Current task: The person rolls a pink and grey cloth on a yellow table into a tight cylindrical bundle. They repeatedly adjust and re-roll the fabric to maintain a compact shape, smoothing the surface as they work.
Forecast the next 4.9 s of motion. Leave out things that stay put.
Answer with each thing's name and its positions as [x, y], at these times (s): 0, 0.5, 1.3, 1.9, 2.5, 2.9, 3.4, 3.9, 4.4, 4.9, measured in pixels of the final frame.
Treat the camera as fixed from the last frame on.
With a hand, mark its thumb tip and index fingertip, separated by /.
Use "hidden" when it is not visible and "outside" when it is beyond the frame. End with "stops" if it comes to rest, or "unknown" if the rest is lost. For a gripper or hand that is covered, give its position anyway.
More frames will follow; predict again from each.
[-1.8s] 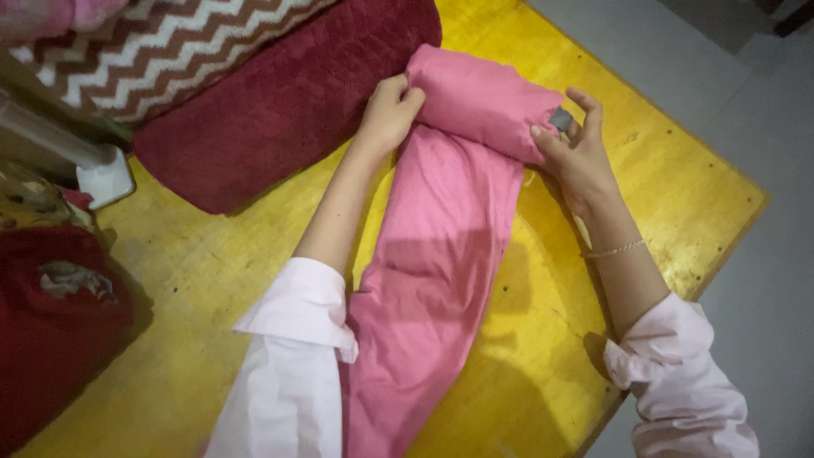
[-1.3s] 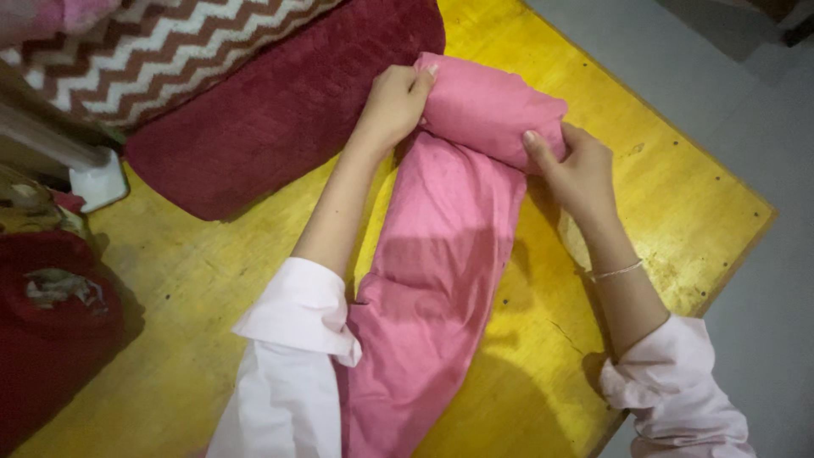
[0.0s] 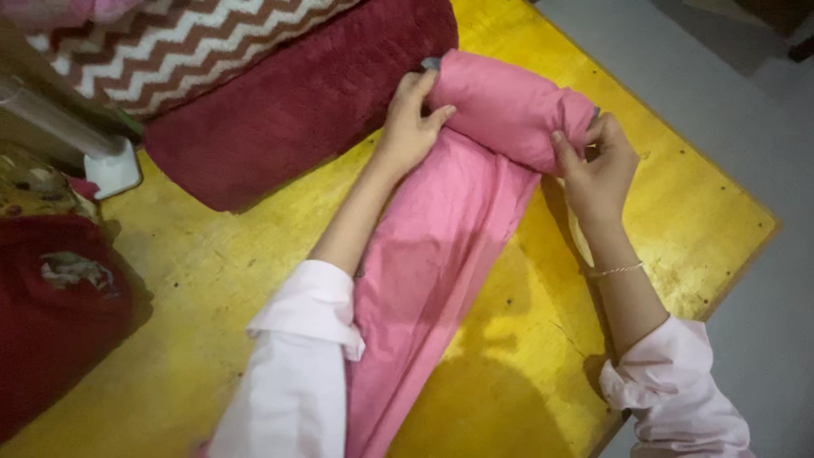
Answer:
pink and grey cloth: [493, 150] [493, 151] [500, 145] [480, 150] [498, 153] [519, 146] [495, 149] [495, 147] [488, 146] [479, 150]
left hand: [455, 110]/[443, 67] [466, 81]/[449, 62] [461, 76]/[448, 65] [459, 98]/[424, 81] [477, 79]/[459, 72] [484, 88]/[474, 76] [471, 92]/[433, 76] [463, 95]/[441, 96] [484, 128]/[443, 72] [460, 98]/[420, 75]
right hand: [556, 135]/[585, 148] [566, 130]/[594, 119] [570, 133]/[596, 103] [540, 154]/[544, 157] [589, 116]/[585, 116] [582, 138]/[605, 138] [560, 147]/[596, 107] [569, 129]/[581, 129] [540, 149]/[552, 128] [534, 173]/[536, 158]

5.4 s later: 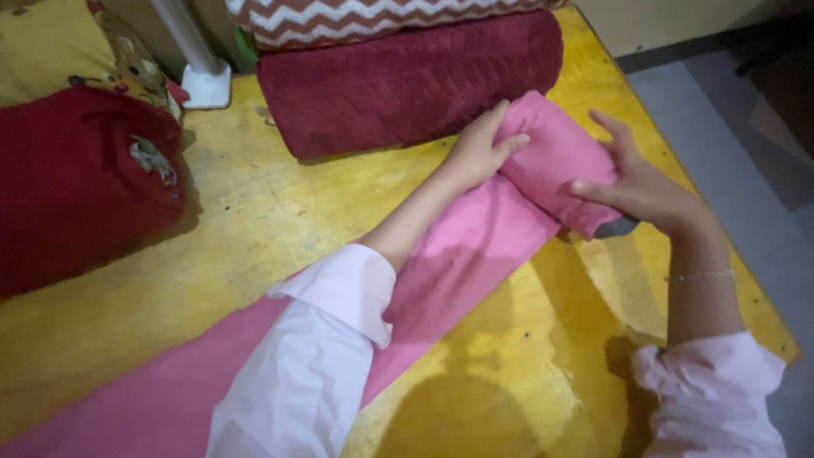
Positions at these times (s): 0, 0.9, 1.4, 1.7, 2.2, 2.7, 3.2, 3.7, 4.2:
pink and grey cloth: [532, 191] [528, 202] [510, 198] [505, 197] [493, 226] [500, 232] [500, 229] [495, 230] [492, 233]
left hand: [524, 140]/[504, 101] [516, 271]/[519, 217] [529, 271]/[529, 241] [526, 259]/[530, 223] [506, 191]/[453, 149] [495, 183]/[459, 158] [476, 176]/[449, 157] [471, 173]/[447, 158] [470, 171]/[445, 158]
right hand: [573, 189]/[597, 114] [553, 214]/[590, 135] [528, 215]/[571, 134] [524, 216]/[566, 138] [493, 228]/[508, 181] [546, 245]/[602, 234] [574, 248]/[602, 254] [551, 253]/[571, 247] [569, 258]/[568, 270]

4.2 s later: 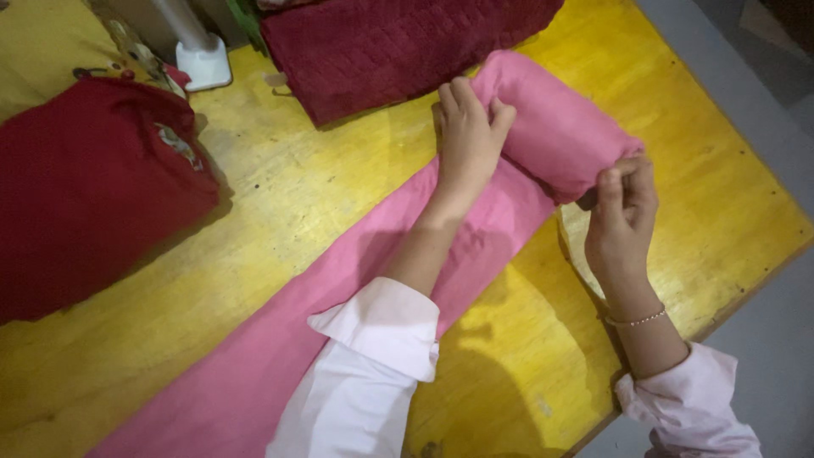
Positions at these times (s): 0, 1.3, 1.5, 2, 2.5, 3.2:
pink and grey cloth: [529, 159] [520, 153] [514, 156] [509, 180] [496, 173] [488, 177]
left hand: [498, 102]/[471, 92] [489, 100]/[469, 81] [486, 99]/[466, 75] [476, 131]/[464, 83] [482, 197]/[471, 135] [490, 139]/[443, 83]
right hand: [613, 168]/[610, 180] [583, 106]/[613, 46] [515, 138]/[530, 69] [503, 166]/[533, 74] [505, 155]/[531, 65] [496, 145]/[503, 81]

